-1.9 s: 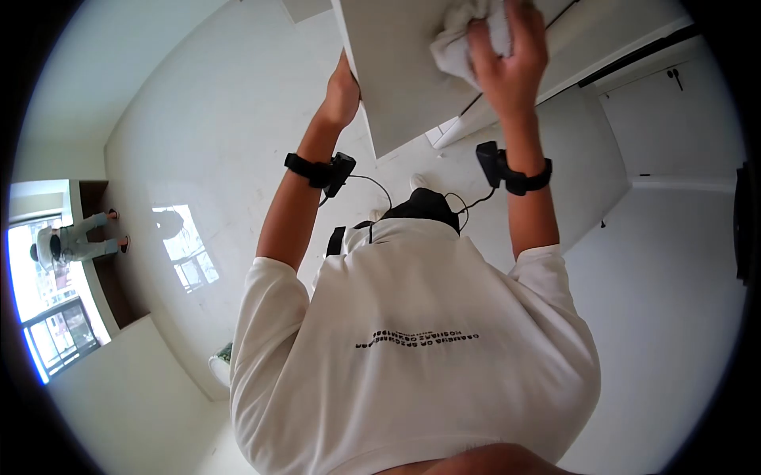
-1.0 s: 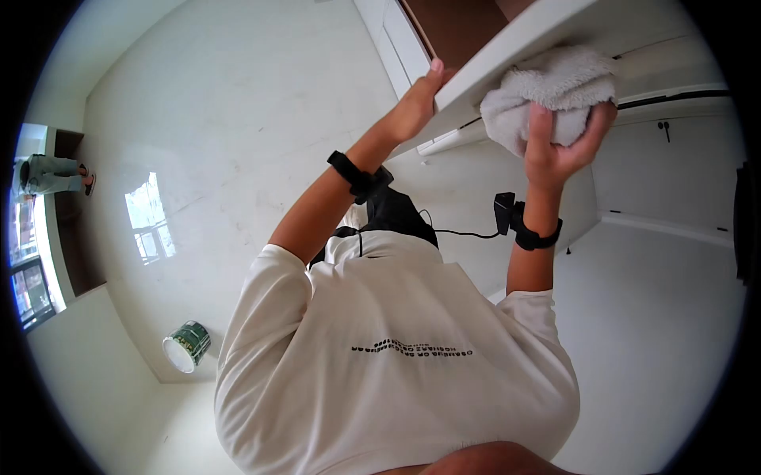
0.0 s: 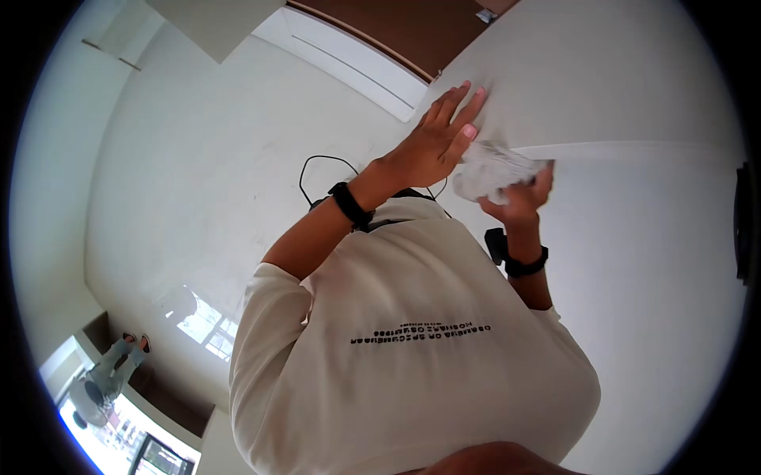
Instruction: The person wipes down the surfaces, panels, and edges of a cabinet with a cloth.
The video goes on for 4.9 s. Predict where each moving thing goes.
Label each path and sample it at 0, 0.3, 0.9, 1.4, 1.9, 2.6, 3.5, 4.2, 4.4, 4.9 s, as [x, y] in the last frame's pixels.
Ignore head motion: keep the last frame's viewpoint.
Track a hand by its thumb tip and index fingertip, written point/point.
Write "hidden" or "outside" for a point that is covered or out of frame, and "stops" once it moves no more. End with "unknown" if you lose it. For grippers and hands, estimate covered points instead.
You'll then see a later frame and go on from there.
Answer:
white cleaning cloth: [493, 170] [585, 220] [466, 265] [565, 259] [510, 172] [438, 162] [598, 206] [535, 206] [523, 267] [489, 261]
tall white cabinet door: [583, 83] [592, 126] [577, 237] [598, 253] [619, 245] [562, 179] [626, 255] [611, 225] [618, 204] [628, 206]
left hand: [466, 132]/[478, 94] [476, 180]/[513, 130] [440, 245]/[483, 236] [538, 235]/[584, 213] [503, 166]/[521, 139] [438, 159]/[451, 138] [575, 181]/[611, 153] [518, 202]/[531, 174] [492, 282]/[536, 240] [472, 265]/[512, 225]
right hand: [475, 180]/[502, 172] [533, 215]/[584, 193] [474, 266]/[488, 257] [533, 285]/[552, 279] [521, 277]/[544, 272] [522, 267]/[532, 261] [518, 274]/[535, 272] [533, 279]/[542, 276] [537, 287]/[544, 283] [533, 287]/[571, 273]

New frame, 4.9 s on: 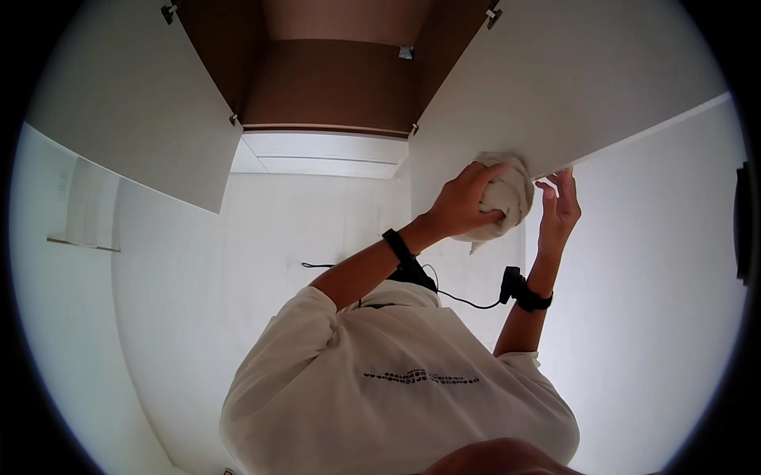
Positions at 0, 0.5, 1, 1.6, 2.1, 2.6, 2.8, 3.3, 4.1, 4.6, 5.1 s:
white cleaning cloth: [504, 196] [487, 152] [611, 79] [414, 186] [478, 174] [470, 219] [402, 221] [195, 215] [91, 143] [156, 177] [95, 159]
tall white cabinet door: [547, 83] [525, 61] [496, 164] [486, 74] [525, 80] [509, 112] [503, 100] [352, 110] stops
tall white cabinet door: [137, 107] [137, 107] [137, 107] [137, 107] [137, 107] [137, 107] [137, 107] [137, 107] [79, 107] [99, 106] [59, 108]
left hand: [495, 209]/[499, 160] [493, 177]/[462, 99] [623, 134]/[620, 34] [430, 207]/[410, 169] [483, 206]/[475, 152] [449, 253]/[457, 211] [384, 257]/[381, 221] [174, 227]/[162, 223] [87, 130]/[90, 105] [162, 155]/[171, 141] unknown
right hand: [544, 186]/[562, 160] [514, 175]/[526, 161] [591, 99]/[588, 66] [424, 196]/[427, 180] [451, 198]/[485, 168] [458, 211]/[486, 205] [409, 216]/[432, 210] [236, 207]/[232, 195] [89, 139]/[92, 98] [154, 167]/[150, 131] [106, 156]/[94, 113]

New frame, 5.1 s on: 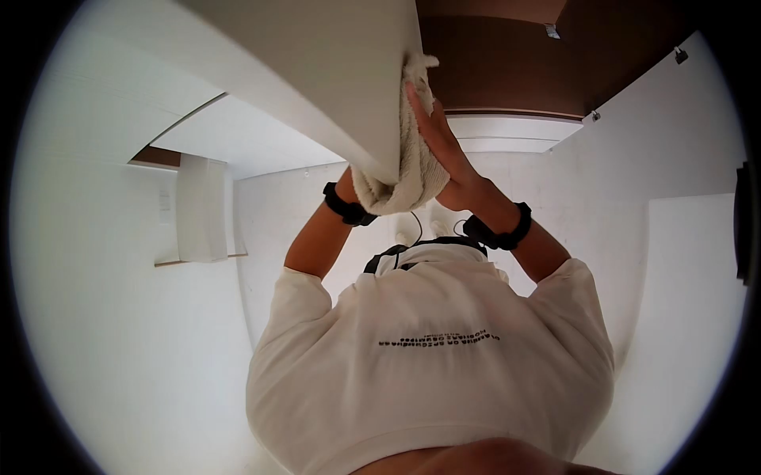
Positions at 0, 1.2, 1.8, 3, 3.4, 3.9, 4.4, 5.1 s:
white cleaning cloth: [407, 172] [423, 185] [405, 203] [427, 35] [437, 144] [429, 63] [415, 105] [420, 168]
tall white cabinet door: [333, 65] [305, 20] [390, 66] [240, 63] [242, 77] [255, 107] [253, 109] [235, 105]
right hand: [416, 165]/[408, 94] [418, 174]/[416, 155] [419, 224]/[417, 196] [425, 30]/[419, 13] [429, 126]/[429, 114] [433, 50]/[421, 54] [417, 103]/[416, 89] [419, 139]/[412, 150]

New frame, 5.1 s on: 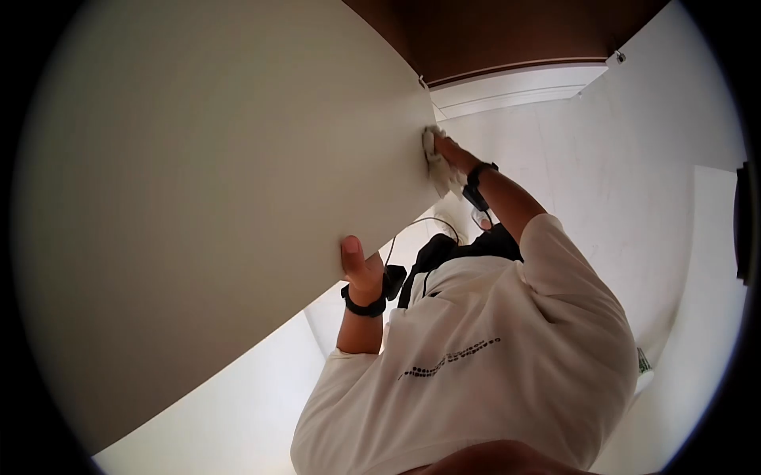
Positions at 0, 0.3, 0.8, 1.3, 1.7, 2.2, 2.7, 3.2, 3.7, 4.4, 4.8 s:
white cleaning cloth: [438, 160] [444, 177] [434, 138] [442, 214] [440, 233] [424, 236] [311, 274] [357, 230] [335, 194] [395, 207] outside
tall white cabinet door: [220, 178] [266, 226] [301, 142] [284, 370] [193, 242] [220, 177] [230, 324] [292, 184] [351, 123] [423, 49] [376, 217]
left hand: [352, 239]/[354, 220] [349, 239]/[347, 217] [337, 281]/[338, 242] [355, 270]/[353, 244] [365, 233]/[355, 217] [441, 269]/[396, 229] [305, 260]/[269, 242] [379, 225]/[360, 194] [389, 175]/[386, 144] [422, 205]/[422, 181] unknown
right hand: [429, 131]/[426, 140] [430, 148]/[428, 158] [430, 128]/[428, 133] [436, 214]/[440, 208] [435, 238]/[441, 219] [423, 250]/[423, 209] [379, 301]/[363, 281] [385, 245]/[376, 197] [315, 271]/[314, 246] [394, 242]/[406, 215] unknown

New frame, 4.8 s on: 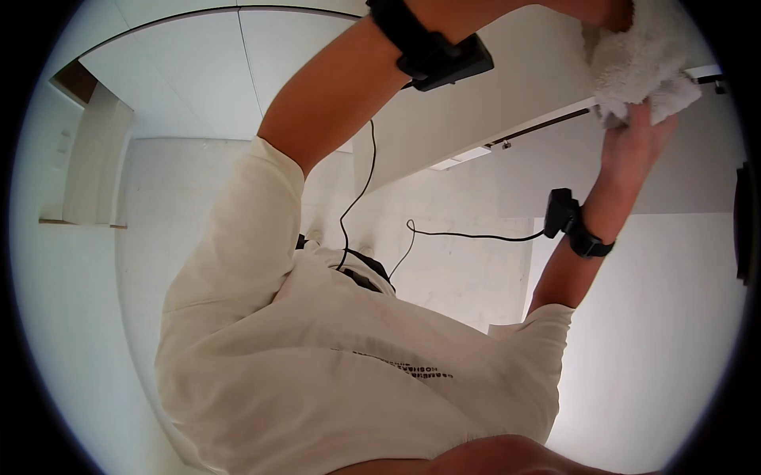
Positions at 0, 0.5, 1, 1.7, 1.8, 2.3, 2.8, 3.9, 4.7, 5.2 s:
white cleaning cloth: [640, 69] [626, 80] [381, 88] [364, 74] [369, 88] [374, 95] [246, 88] outside [240, 23] [206, 71]
tall white cabinet door: [505, 89] outside outside outside outside outside outside outside stops
short white cabinet door: [291, 53] [291, 53] [291, 53] [291, 53] [291, 53] [291, 53] [291, 53] [291, 53] [291, 53] [225, 34]
left hand: [643, 30]/[662, 3] [648, 101]/[675, 46] [388, 101]/[385, 99] [359, 63]/[359, 65] [369, 68]/[363, 65] [389, 109]/[381, 86] [203, 127]/[197, 110] [162, 4]/outside [176, 9]/outside [279, 5]/outside
right hand: [622, 83]/[647, 66] [597, 81]/[619, 63] [398, 74]/[420, 49] [389, 59]/[397, 44] [388, 75]/[398, 56] [398, 109]/[396, 91] [271, 59]/[255, 72] outside [234, 9]/[260, 16] [212, 56]/[233, 64]

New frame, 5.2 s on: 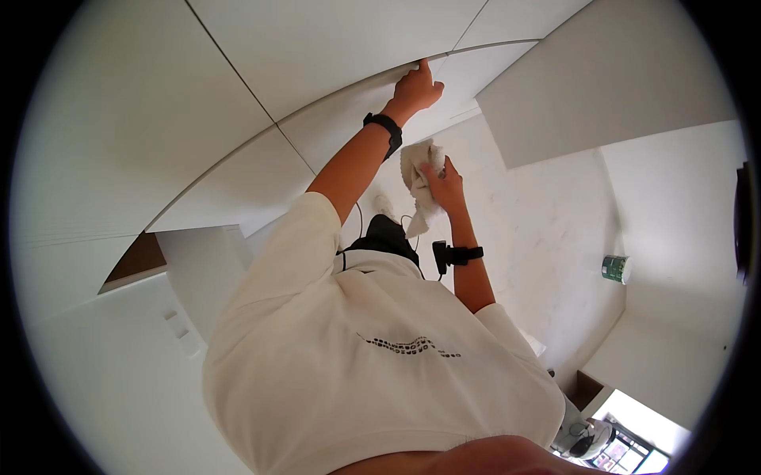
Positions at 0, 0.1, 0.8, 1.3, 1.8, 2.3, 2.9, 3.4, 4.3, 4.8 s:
white cleaning cloth: [420, 176] [442, 174] [445, 114] [430, 186] [334, 154] [360, 176] [367, 172] [328, 138] [351, 177] [334, 160]
short white cabinet door: [351, 125] [350, 123] [358, 149] [353, 181] [352, 205] [382, 213] [386, 218] [366, 199] [377, 221] [371, 216]
left hand: [435, 86]/[418, 59] [437, 82]/[419, 61] [447, 152]/[440, 133] [446, 215]/[442, 202] [400, 247]/[395, 235] [399, 252]/[393, 237] [393, 223]/[359, 198] [393, 219]/[352, 198] [398, 251]/[370, 218] [399, 265]/[380, 239]
right hand: [426, 163]/[435, 156] [446, 160]/[453, 154] [449, 121]/[452, 107] [431, 195]/[421, 172] [319, 162]/[315, 141] [374, 199]/[358, 182] [379, 201]/[361, 180] [320, 158]/[313, 142] [371, 215]/[342, 183] [344, 195]/[321, 168]

